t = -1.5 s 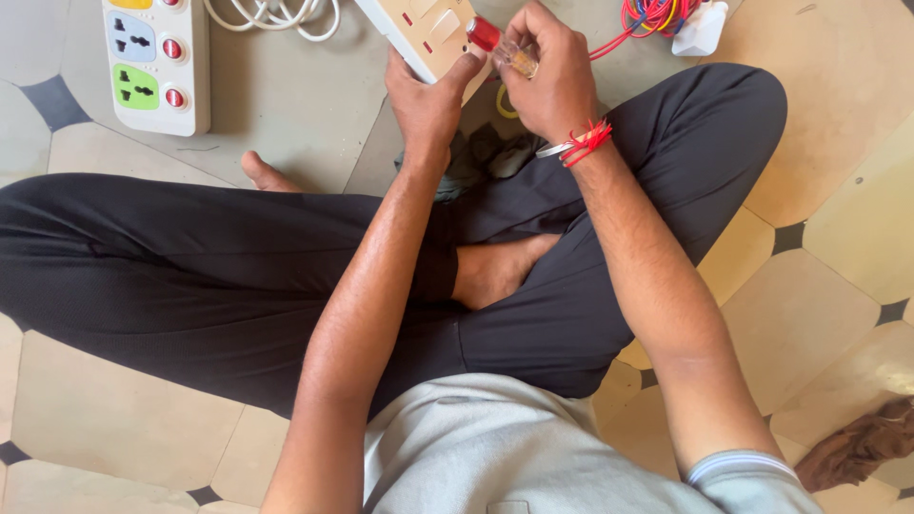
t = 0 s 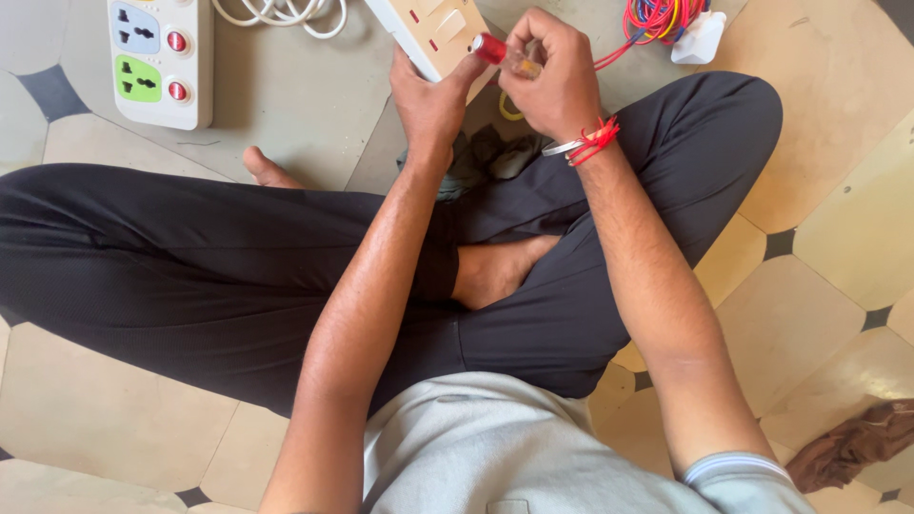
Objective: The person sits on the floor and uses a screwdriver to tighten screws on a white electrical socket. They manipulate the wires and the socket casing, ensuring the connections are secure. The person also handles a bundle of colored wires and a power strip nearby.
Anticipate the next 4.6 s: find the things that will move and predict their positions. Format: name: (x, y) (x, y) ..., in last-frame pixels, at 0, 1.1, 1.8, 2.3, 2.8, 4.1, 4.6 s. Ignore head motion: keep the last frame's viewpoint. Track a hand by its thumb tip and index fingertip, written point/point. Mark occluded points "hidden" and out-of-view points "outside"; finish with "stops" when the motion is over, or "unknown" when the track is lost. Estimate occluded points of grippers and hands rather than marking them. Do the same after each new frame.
white switch and socket box: (433, 26) (435, 29) (433, 24) (424, 20) outside outside outside
red and yellow screwdriver: (508, 57) (531, 36) (532, 23) hidden hidden (524, 62) (518, 63)
left hand: (480, 55)/(444, 28) (477, 56)/(443, 30) (476, 55)/(440, 26) (470, 51)/(434, 27) (424, 16)/outside (438, 12)/(426, 0) (431, 11)/(421, 0)
right hand: (502, 60)/(521, 57) (515, 55)/(523, 40) (522, 27)/(525, 18) unknown

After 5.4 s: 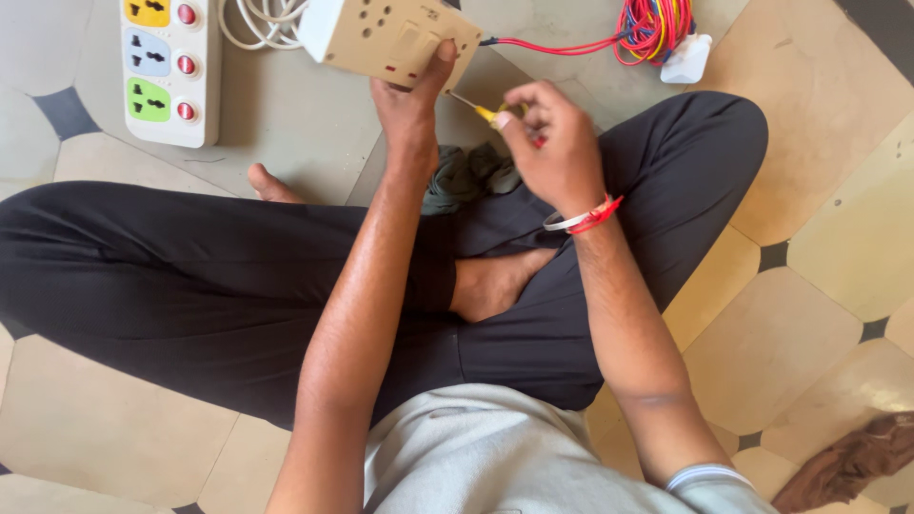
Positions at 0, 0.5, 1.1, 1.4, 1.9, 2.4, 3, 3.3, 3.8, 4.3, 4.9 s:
white switch and socket box: (393, 37) (401, 42) (413, 42) (425, 42) (415, 45) (445, 55) (455, 68) (464, 69) (537, 40) (538, 41) (440, 29)
red and yellow screwdriver: (500, 121) (480, 151) (477, 149) (476, 149) (482, 165) (504, 140) (538, 102) (529, 95) (574, 71) (585, 63) (535, 79)
left hand: (444, 50)/(428, 34) (450, 53)/(436, 47) (463, 61)/(449, 50) (466, 67)/(453, 55) (457, 62)/(442, 52) (474, 76)/(438, 48) (460, 69)/(453, 52) (424, 54)/(456, 44) (520, 83)/(508, 0) (509, 81)/(506, 7) (464, 51)/(466, 16)
right hand: (504, 117)/(509, 106) (481, 127)/(448, 119) (466, 146)/(454, 113) (456, 146)/(454, 122) (473, 134)/(445, 119) (463, 161)/(463, 160) (509, 97)/(521, 82) (509, 94)/(505, 68) (552, 66)/(551, 10) (546, 71)/outside (518, 85)/(524, 37)

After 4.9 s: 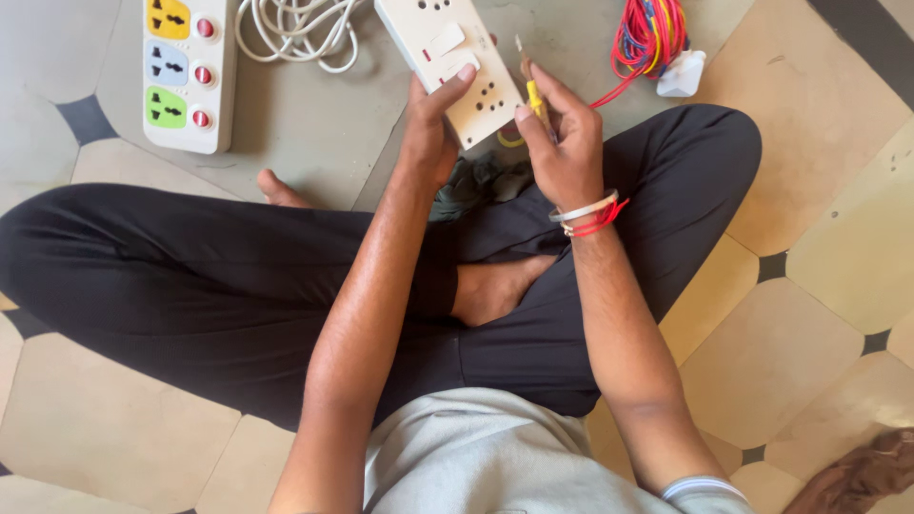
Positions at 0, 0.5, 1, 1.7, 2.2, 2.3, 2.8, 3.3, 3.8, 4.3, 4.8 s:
white switch and socket box: (448, 54) (466, 63) (466, 77) (474, 111) (465, 121) (466, 122) (464, 117) (520, 138) (579, 170) (586, 175) (586, 179)
red and yellow screwdriver: (537, 103) (532, 129) (507, 187) (491, 203) (477, 194) (482, 193) (520, 184) (639, 206) (663, 241) (669, 239) (693, 242)
left hand: (471, 76)/(472, 42) (487, 91)/(473, 52) (483, 99)/(469, 64) (498, 130)/(487, 109) (489, 130)/(476, 117) (491, 128)/(473, 116) (451, 99)/(441, 88) (541, 153)/(534, 137) (564, 170)/(588, 158) (570, 171)/(595, 159) (558, 170)/(596, 164)
right hand: (521, 108)/(528, 64) (518, 132)/(524, 93) (506, 191)/(497, 166) (487, 186)/(470, 167) (472, 194)/(464, 172) (479, 202)/(470, 177) (512, 197)/(514, 167) (659, 211)/(699, 162) (757, 243)/(679, 252) (770, 243)/(681, 246) (838, 258)/(716, 247)

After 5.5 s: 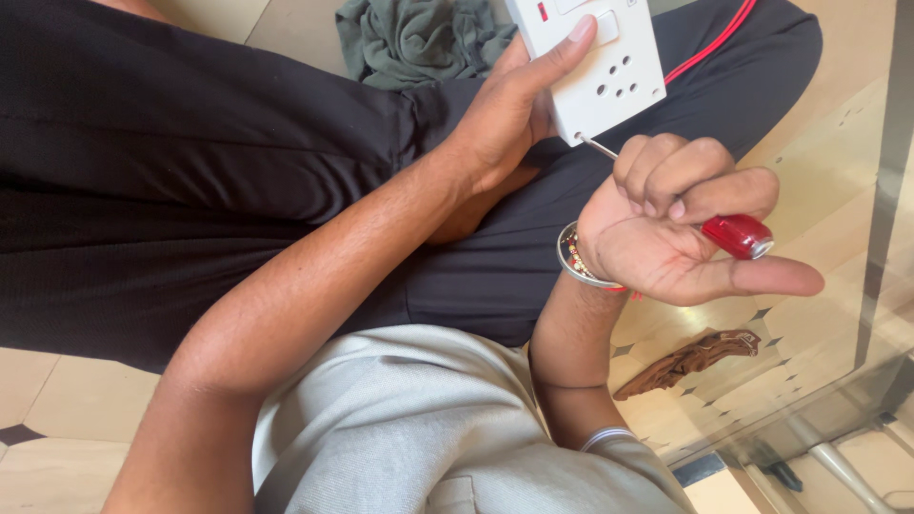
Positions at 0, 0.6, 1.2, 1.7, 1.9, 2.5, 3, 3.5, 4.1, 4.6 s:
white switch and socket box: (591, 50) (588, 53) (589, 54) (589, 55) (585, 57) (591, 56) (571, 40) outside outside outside
red and yellow screwdriver: (677, 203) (658, 167) (665, 159) (656, 172) (639, 168) (635, 167) (701, 230) (639, 468) outside outside
left hand: (580, 31)/(604, 25) (578, 29)/(602, 22) (575, 29)/(591, 18) (578, 29)/(591, 19) (580, 35)/(589, 24) (584, 31)/(598, 23) (577, 40)/(576, 23) outside outside outside
right hand: (803, 293)/(693, 210) (767, 217)/(726, 152) (786, 195)/(707, 153) (750, 243)/(715, 161) (736, 218)/(680, 153) (740, 184)/(687, 153) (808, 317)/(741, 248) (800, 429)/(774, 389) outside outside

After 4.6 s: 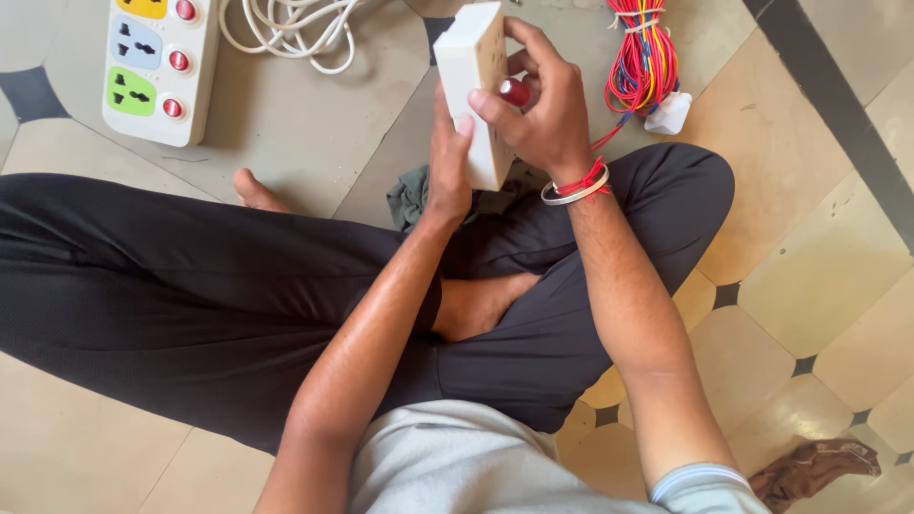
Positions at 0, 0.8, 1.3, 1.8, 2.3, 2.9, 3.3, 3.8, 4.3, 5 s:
white switch and socket box: (474, 93) (477, 84) (531, 87) (547, 95) (549, 101) (560, 97) (568, 76) (507, 87) (490, 99) (496, 92)
red and yellow screwdriver: (514, 93) (541, 100) hidden hidden hidden hidden hidden (572, 69) (555, 73) (561, 67)
left hand: (470, 119)/(453, 69) (487, 124)/(451, 56) (563, 152)/(488, 56) (561, 155)/(509, 63) (552, 153)/(511, 72) (548, 152)/(520, 77) (495, 113)/(503, 71) (495, 98)/(484, 59) (449, 82)/(496, 77) (471, 85)/(490, 82)
right hand: (472, 96)/(495, 21) (514, 123)/(515, 28) (599, 93)/outside (630, 36)/outside (635, 44)/outside (651, 37)/outside (651, 25)/outside (546, 60)/outside (519, 63)/(517, 29) (528, 59)/(535, 13)

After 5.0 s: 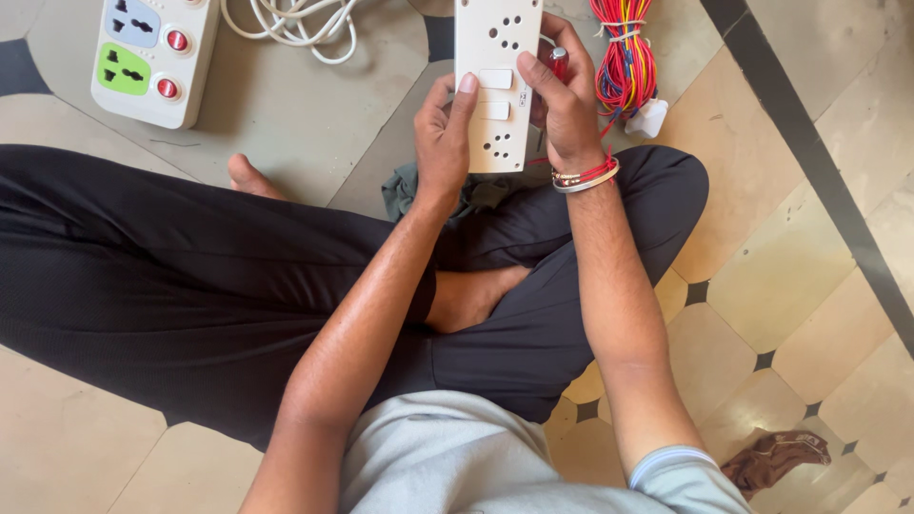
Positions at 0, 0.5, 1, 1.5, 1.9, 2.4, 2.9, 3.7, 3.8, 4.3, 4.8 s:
white switch and socket box: (496, 83) (521, 68) (505, 67) (476, 69) (472, 77) stops
red and yellow screwdriver: (554, 69) (593, 53) (574, 90) (613, 76) (588, 86) (553, 109) (552, 94) (490, 118) (490, 117) (483, 126) (486, 136)
left hand: (466, 83)/(484, 81) (476, 89)/(504, 103) (489, 93)/(483, 85) (469, 98)/(453, 104) (479, 125)/(444, 89) (536, 145)/(520, 163) (520, 136)/(510, 151) (454, 73)/(470, 59) (454, 75)/(471, 59) (428, 67)/(445, 68) (445, 63)/(495, 58)
right hand: (523, 58)/(529, 16) (570, 35)/(566, 7) (614, 26)/(587, 22) (694, 24)/(633, 26) (667, 28)/(614, 42) (612, 42)/(568, 65) (616, 32)/(578, 43) (484, 133)/(496, 114) (484, 133)/(499, 115) (461, 125)/(492, 119) (503, 118)/(465, 149)

